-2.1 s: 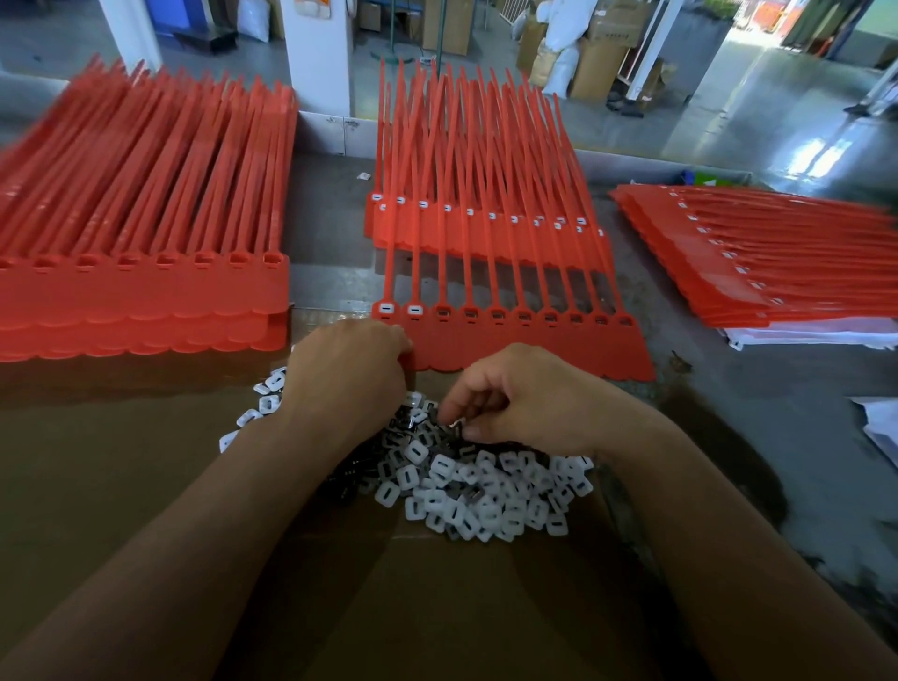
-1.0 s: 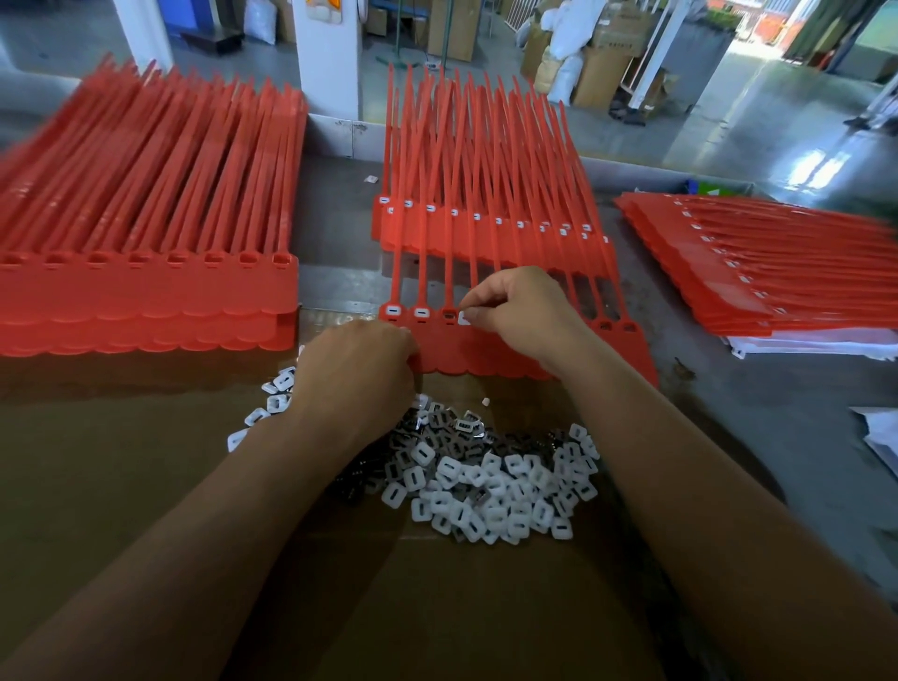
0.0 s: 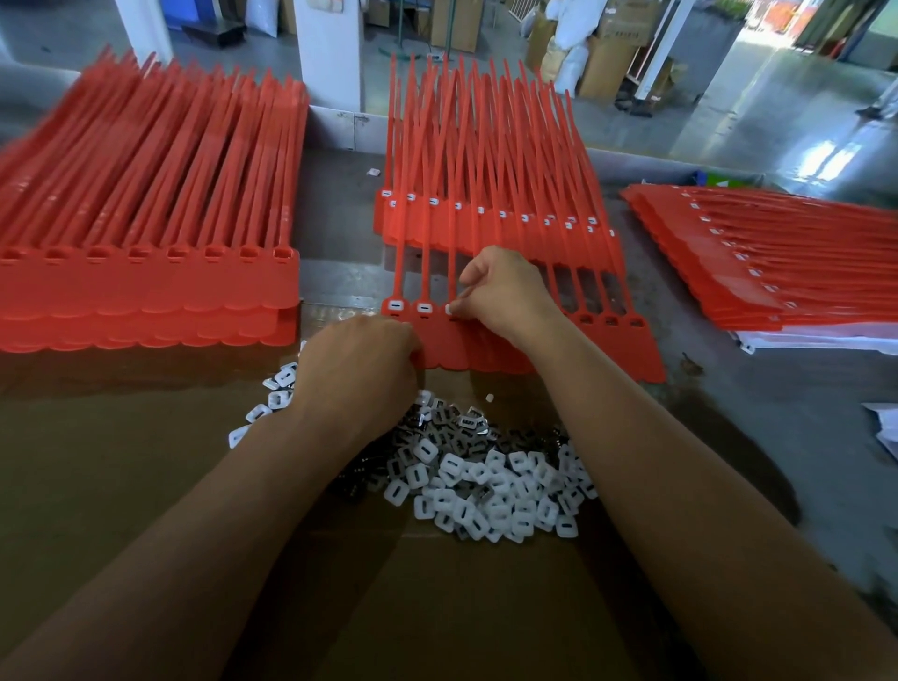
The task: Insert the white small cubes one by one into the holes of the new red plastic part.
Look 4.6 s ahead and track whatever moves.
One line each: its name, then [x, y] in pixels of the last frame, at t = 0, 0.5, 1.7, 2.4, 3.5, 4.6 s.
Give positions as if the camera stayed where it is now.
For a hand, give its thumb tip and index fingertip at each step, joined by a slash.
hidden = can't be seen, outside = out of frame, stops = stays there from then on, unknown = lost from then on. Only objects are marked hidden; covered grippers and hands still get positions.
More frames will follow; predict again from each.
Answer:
small white plastic insert: hidden hidden [451, 459] [494, 347] [479, 311] [479, 312]
right hand: [442, 308]/[456, 289] [444, 306]/[460, 297] [431, 476]/[433, 453] [484, 344]/[473, 338] [470, 308]/[474, 306] [474, 306]/[478, 301]

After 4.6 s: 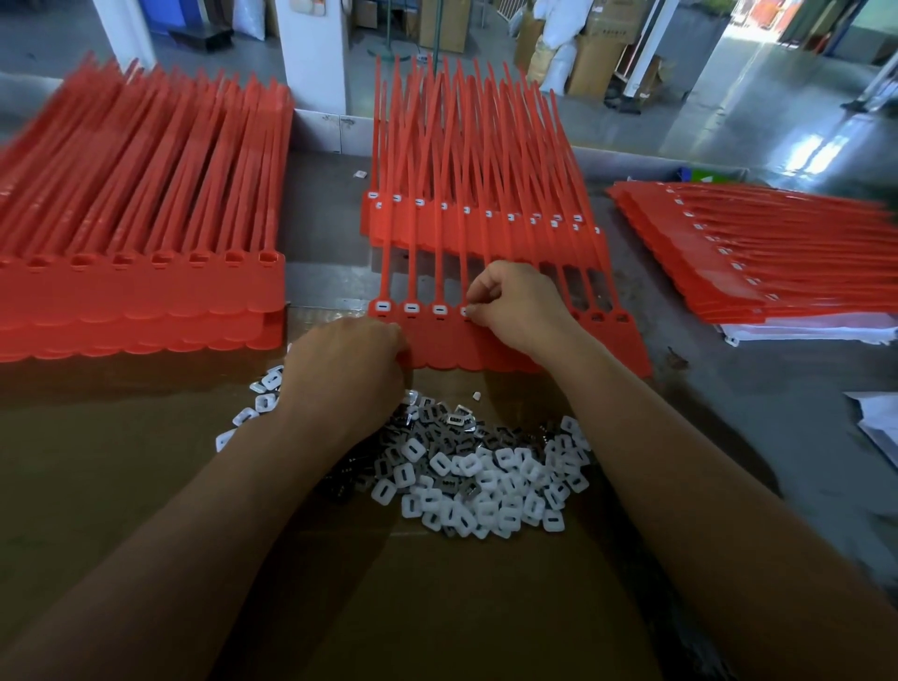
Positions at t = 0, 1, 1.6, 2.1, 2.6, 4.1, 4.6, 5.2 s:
small white plastic insert: hidden [412, 447] [497, 338] [502, 312] [494, 312] stops
right hand: [462, 306]/[465, 301] [402, 458]/[396, 444] [490, 337]/[488, 329] [499, 305]/[494, 302] [490, 304]/[486, 301] [484, 312]/[481, 302] [495, 309]/[484, 298] [486, 308]/[487, 301]

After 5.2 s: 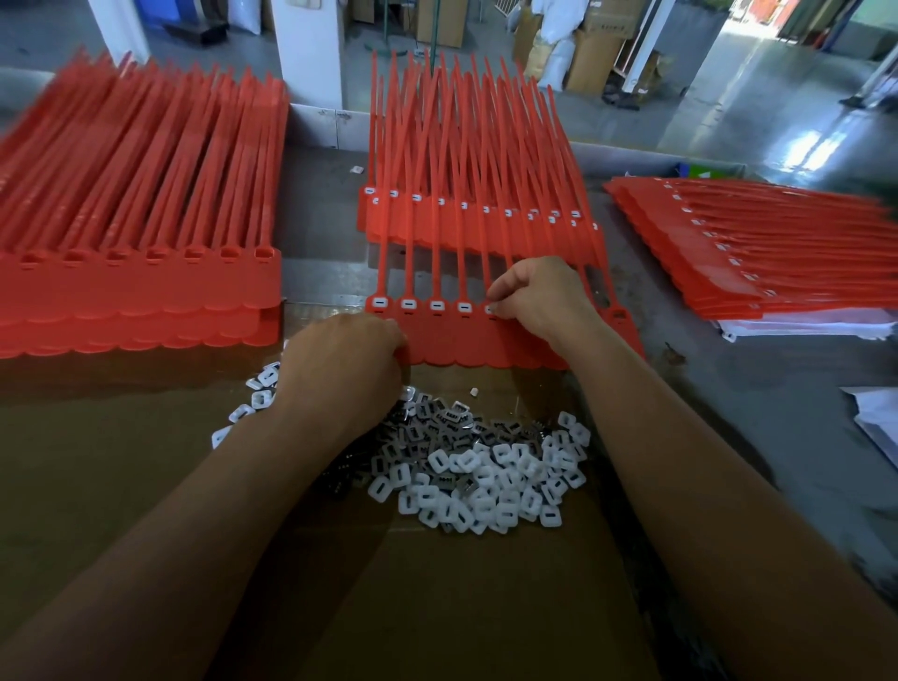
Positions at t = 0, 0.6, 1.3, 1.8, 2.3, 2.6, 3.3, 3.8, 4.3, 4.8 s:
small white plastic insert: hidden hidden [458, 464] [483, 382] [530, 310] [518, 308] stops
right hand: [483, 304]/[484, 297] [458, 411]/[456, 400] [453, 467]/[444, 459] [476, 385]/[478, 383] [525, 305]/[526, 302] [515, 297]/[508, 296] [510, 302]/[510, 303] [506, 310]/[511, 299] [507, 306]/[516, 298] [509, 314]/[514, 309]

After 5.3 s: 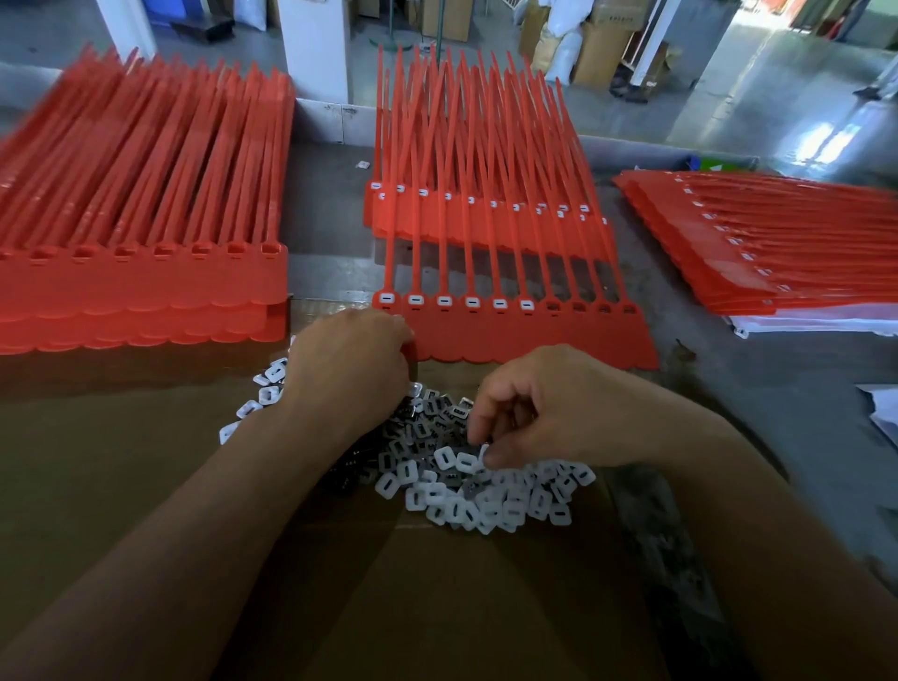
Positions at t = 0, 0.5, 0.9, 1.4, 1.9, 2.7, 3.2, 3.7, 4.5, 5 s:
small white plastic insert: hidden hidden [459, 461] [458, 462] [458, 432] [551, 297] [553, 306] stops
right hand: [469, 464]/[465, 450] [459, 483]/[467, 470] [459, 471]/[469, 465] [443, 477]/[451, 459] [448, 422]/[445, 430] [551, 291]/[548, 294] [554, 298]/[548, 302] [546, 302]/[545, 291] [544, 309]/[541, 292] [546, 304]/[552, 293]

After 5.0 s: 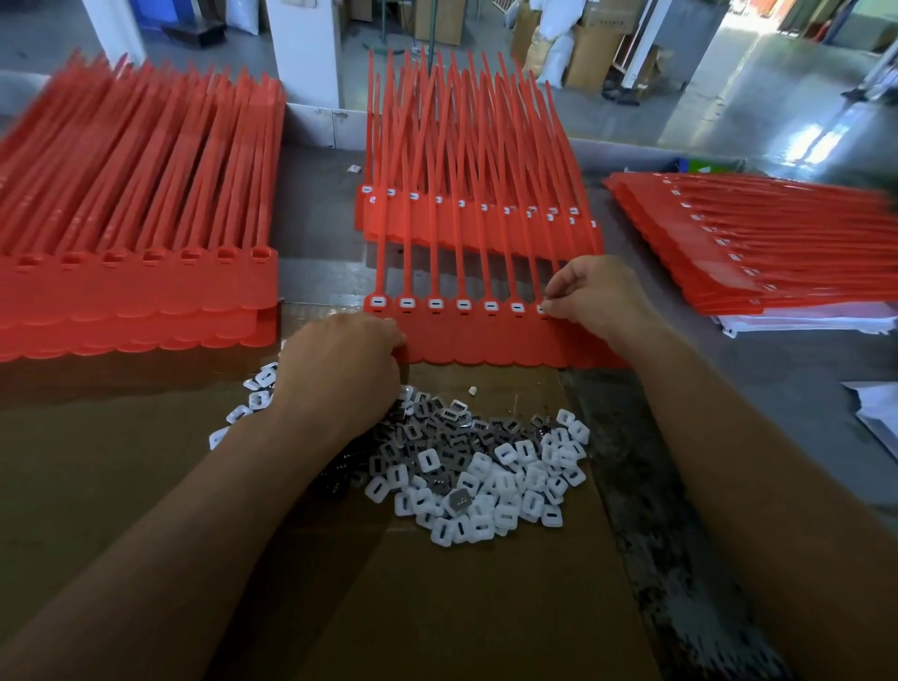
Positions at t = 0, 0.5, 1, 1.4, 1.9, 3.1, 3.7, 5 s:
small white plastic insert: hidden hidden [506, 454] [501, 448] [511, 404] [571, 309] stops
right hand: [537, 306]/[543, 295] [501, 414]/[499, 403] [496, 474]/[482, 450] [490, 454]/[489, 450] [502, 406]/[501, 406] [566, 302]/[564, 302] [561, 303]/[560, 302] [559, 305]/[570, 299]

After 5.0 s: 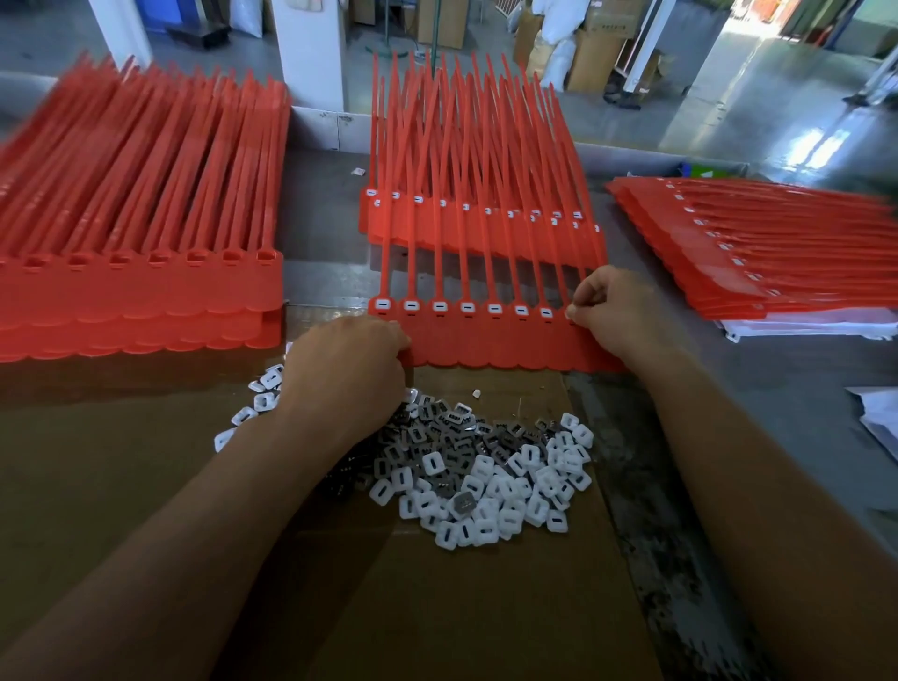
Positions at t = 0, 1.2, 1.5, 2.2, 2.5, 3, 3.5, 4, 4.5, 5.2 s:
small white plastic insert: hidden [525, 451] [520, 452] [538, 382] [546, 370] [606, 306] [597, 313] stops
right hand: [563, 308]/[574, 302] [510, 471]/[506, 446] [503, 461]/[511, 449] [528, 393]/[524, 365] [539, 373]/[532, 367] [603, 304]/[599, 297] [594, 308]/[589, 304] [591, 312]/[590, 304] [588, 315]/[589, 297] [587, 320]/[591, 303]

